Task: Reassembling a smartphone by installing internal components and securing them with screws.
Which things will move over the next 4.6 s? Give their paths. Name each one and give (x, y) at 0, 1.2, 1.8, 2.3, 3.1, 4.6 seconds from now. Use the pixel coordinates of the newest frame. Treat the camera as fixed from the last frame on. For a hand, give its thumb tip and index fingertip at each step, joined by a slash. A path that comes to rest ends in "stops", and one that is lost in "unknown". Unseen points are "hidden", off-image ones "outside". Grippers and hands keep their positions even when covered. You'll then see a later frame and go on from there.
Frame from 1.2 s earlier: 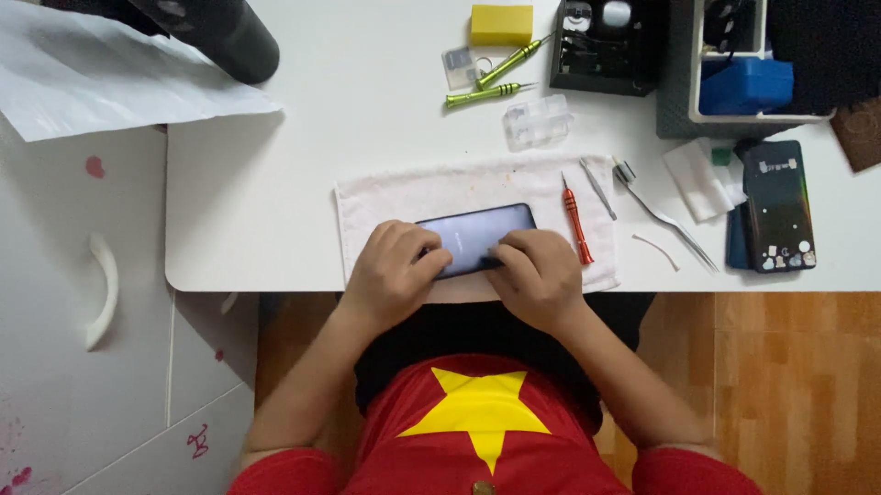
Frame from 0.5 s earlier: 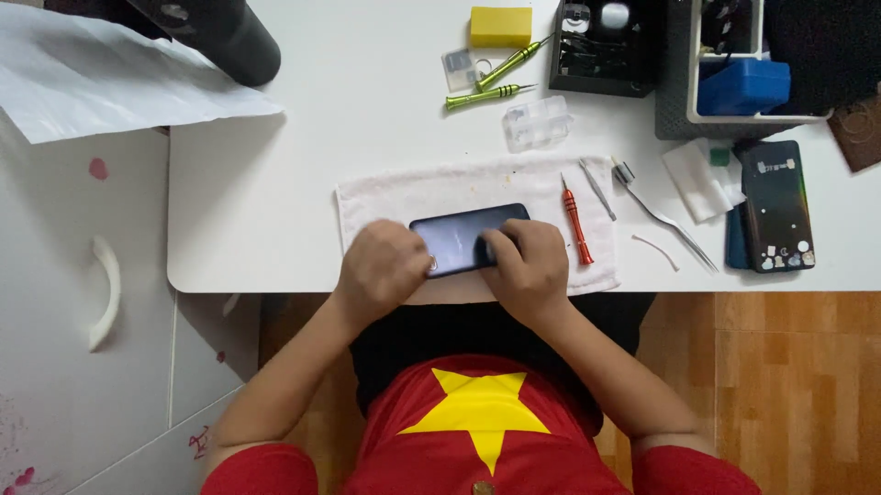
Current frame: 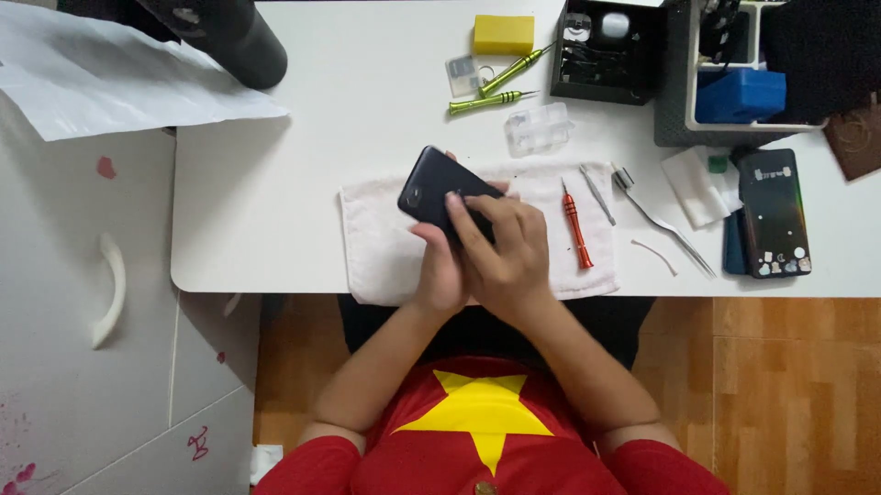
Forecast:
black smartphone: (452, 195) (464, 226) (488, 195) (457, 201) (497, 230) (501, 246)
thin curved pale strip: (657, 253) (657, 253) (657, 253) (657, 253) hidden (524, 190)
left hand: (427, 218)/(475, 161) (417, 192)/(493, 176) (444, 205)/(486, 177) (411, 191)/(484, 186) (458, 207)/(525, 209) (469, 243)/(515, 233)
right hand: (459, 225)/(444, 198) (487, 311)/(493, 246) (483, 242)/(509, 181) (456, 372)/(435, 299) (579, 229)/(579, 220) (541, 207)/(530, 206)

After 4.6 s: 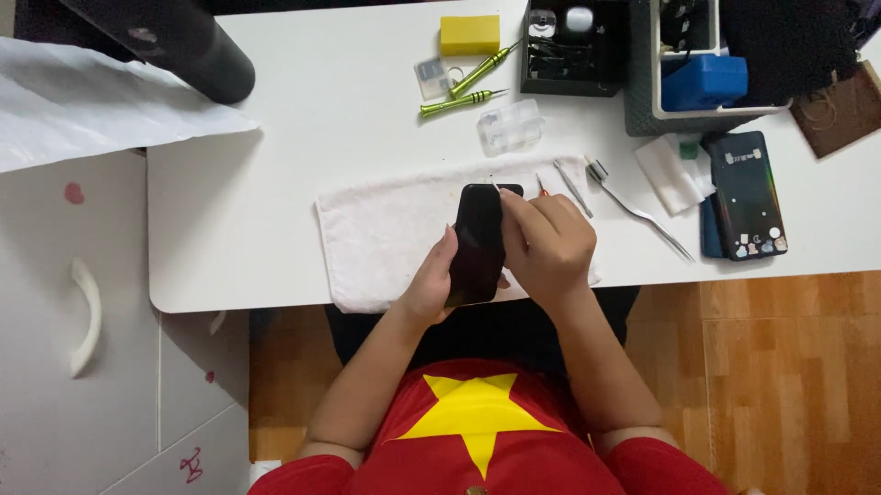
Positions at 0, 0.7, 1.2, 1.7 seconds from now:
thin curved pale strip: (496, 186) (461, 272) (532, 229) (497, 208)
left hand: (448, 243)/(493, 230) (430, 214)/(501, 220) (439, 210)/(508, 223) (440, 202)/(505, 211)
right hand: (514, 201)/(503, 201) (477, 282)/(466, 278) (545, 215)/(522, 212) (509, 207)/(510, 209)

